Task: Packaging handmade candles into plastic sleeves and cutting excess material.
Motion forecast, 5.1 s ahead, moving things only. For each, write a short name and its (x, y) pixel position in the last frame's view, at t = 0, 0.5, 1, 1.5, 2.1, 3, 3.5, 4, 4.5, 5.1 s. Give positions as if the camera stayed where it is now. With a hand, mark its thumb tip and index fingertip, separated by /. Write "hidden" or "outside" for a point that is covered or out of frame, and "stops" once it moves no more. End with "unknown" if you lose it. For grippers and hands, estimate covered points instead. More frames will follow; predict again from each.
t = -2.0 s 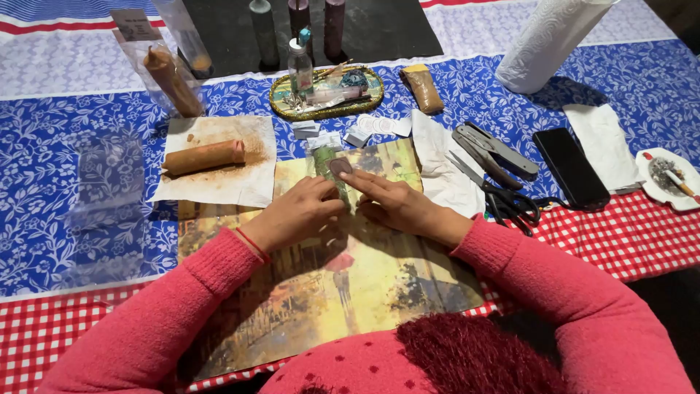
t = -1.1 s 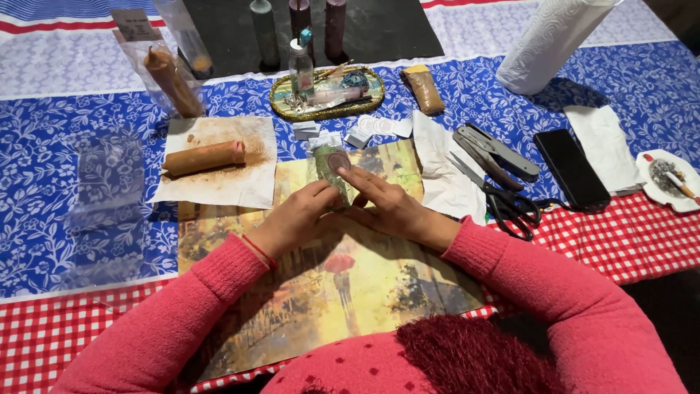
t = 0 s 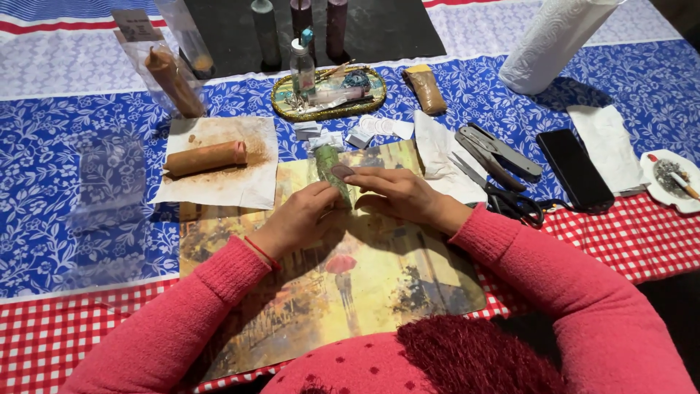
small round-print sticker: (342, 172) (334, 173) (335, 173) (345, 180) (350, 197) (357, 222) (347, 222) (340, 216) stops
right hand: (362, 204)/(348, 180) (356, 205)/(339, 179) (355, 208)/(341, 179) (360, 205)/(352, 185) (367, 220)/(363, 214) (376, 214)/(365, 209) (358, 213)/(353, 207) (351, 214)/(353, 206) (354, 213)/(344, 189) (355, 215)/(342, 189)

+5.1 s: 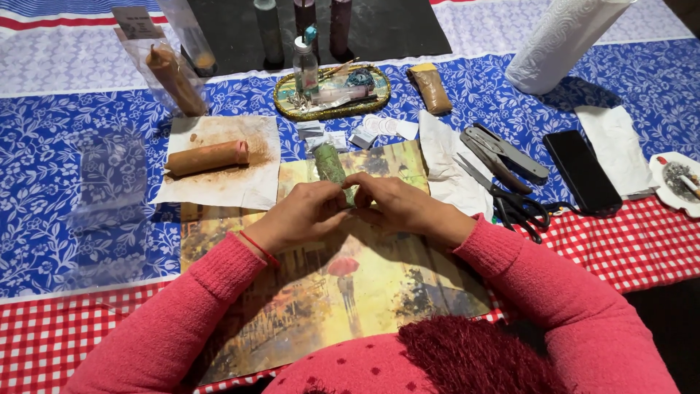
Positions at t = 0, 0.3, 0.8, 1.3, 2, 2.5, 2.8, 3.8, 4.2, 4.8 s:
left hand: (347, 217)/(338, 205) (350, 216)/(334, 207) (339, 220)/(330, 178) (339, 215)/(330, 188) (339, 211)/(334, 207) (337, 208)/(326, 199) (336, 208)/(327, 206) (338, 214)/(330, 168) (332, 211)/(327, 168) (328, 164)/(324, 179)
right hand: (358, 214)/(345, 188) (355, 213)/(354, 184) (356, 213)/(350, 177) (348, 213)/(349, 187) (350, 211)/(353, 202) (349, 209)/(353, 190) (352, 207)/(357, 195) (351, 214)/(347, 165) (353, 209)/(347, 166) (336, 162)/(339, 172)

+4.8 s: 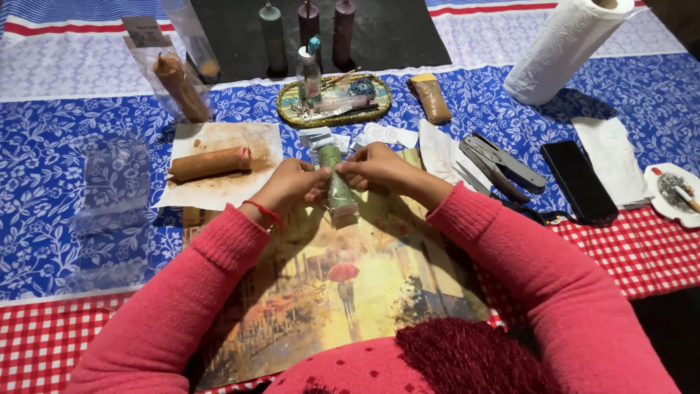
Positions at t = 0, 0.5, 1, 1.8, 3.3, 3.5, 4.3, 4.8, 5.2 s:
green candle in clear labeled sleeve: (336, 181) (334, 155) (340, 183) (341, 203) (340, 193) (341, 194) (352, 226) (346, 224) (357, 257)
left hand: (330, 169)/(325, 183) (332, 178)/(320, 153) (330, 205)/(322, 180) (327, 227)/(326, 196) (359, 202)/(349, 168) (359, 208)/(348, 167) (359, 224)/(359, 210) (355, 219)/(353, 209) (367, 246)/(367, 234)
right hand: (338, 166)/(341, 177) (342, 175)/(341, 150) (349, 203)/(338, 175) (355, 213)/(343, 176) (354, 206)/(355, 195) (358, 211)/(351, 193) (370, 187)/(366, 178) (367, 191)/(366, 180) (370, 193)/(367, 183)

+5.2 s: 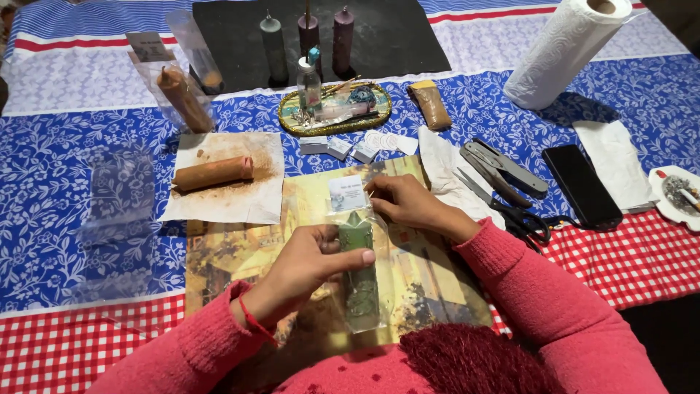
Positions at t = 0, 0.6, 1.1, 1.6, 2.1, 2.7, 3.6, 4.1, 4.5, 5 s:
green candle in clear labeled sleeve: (358, 267) (355, 267) (153, 112) (134, 101) (147, 113) (148, 112) (147, 123) stops
left hand: (367, 256)/(367, 243) (366, 258)/(366, 245) (165, 129)/(164, 105) (138, 105)/(131, 79) (151, 119)/(145, 96) (153, 125)/(131, 84) (347, 235)/(377, 220) (376, 245)/(371, 183) (245, 248)/(240, 204) (113, 237)/(68, 249)
right hand: (370, 202)/(367, 192) (370, 202)/(366, 193) (370, 203)/(368, 196) (371, 202)/(369, 195) (372, 202)/(369, 195) (372, 202)/(369, 195) (354, 254)/(341, 222) (394, 232)/(355, 180) (382, 224)/(381, 194) (398, 242)/(387, 220)

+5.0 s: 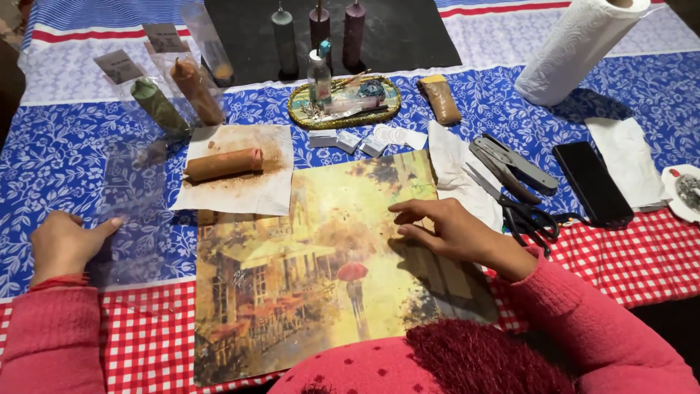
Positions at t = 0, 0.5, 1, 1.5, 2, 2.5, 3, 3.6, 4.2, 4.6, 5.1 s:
clear plastic sleeve: (132, 214) (132, 214) (132, 214) (123, 216) (89, 224) (85, 198) (333, 249) (385, 221) (389, 222) (388, 228) (348, 257)
left hand: (121, 224)/(78, 235) (77, 211)/(66, 216) (117, 205)/(89, 216) (116, 216)/(95, 233) (23, 228)/(23, 220) (52, 189)/(70, 183) (309, 227)/(331, 209) (328, 294)/(326, 290) (194, 232)/(188, 228) (231, 260)/(185, 237) (277, 224)/(276, 216)
right hand: (402, 230)/(391, 209) (405, 221)/(393, 202) (385, 213)/(367, 222) (405, 199)/(399, 199) (396, 201)/(392, 193) (394, 203)/(389, 196) (409, 173)/(356, 180) (419, 147)/(418, 146) (410, 158)/(409, 154) (410, 159)/(409, 154) (374, 206)/(368, 194)

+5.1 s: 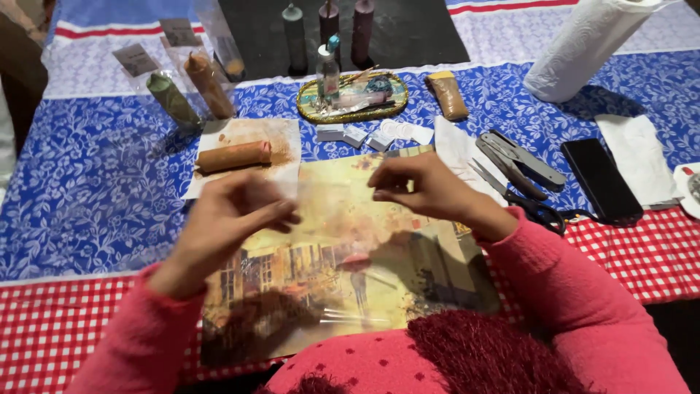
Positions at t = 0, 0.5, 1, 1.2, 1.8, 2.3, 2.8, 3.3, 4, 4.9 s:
clear plastic sleeve: (350, 241) (357, 235) (362, 236) (360, 238) (359, 240) (358, 241) (356, 245) (363, 251) (382, 233) (356, 242)
clear plastic sleeve: hidden hidden (242, 248) (199, 252) (176, 245) (148, 249) (145, 237) stops
left hand: (282, 211)/(282, 204) (339, 188)/(334, 187) (235, 215)/(230, 208) (189, 226)/(188, 219) (178, 205)/(177, 194) (168, 211)/(162, 211) (238, 190)/(237, 175) (349, 204)/(347, 202) (329, 201)/(318, 176) (339, 214)/(346, 214)
right hand: (377, 195)/(372, 184) (359, 189)/(363, 175) (378, 184)/(377, 179) (377, 184)/(377, 180) (376, 188)/(375, 184) (376, 187)/(375, 184) (376, 195)/(369, 189) (366, 201)/(362, 185) (368, 185)/(365, 183) (367, 198)/(367, 198)

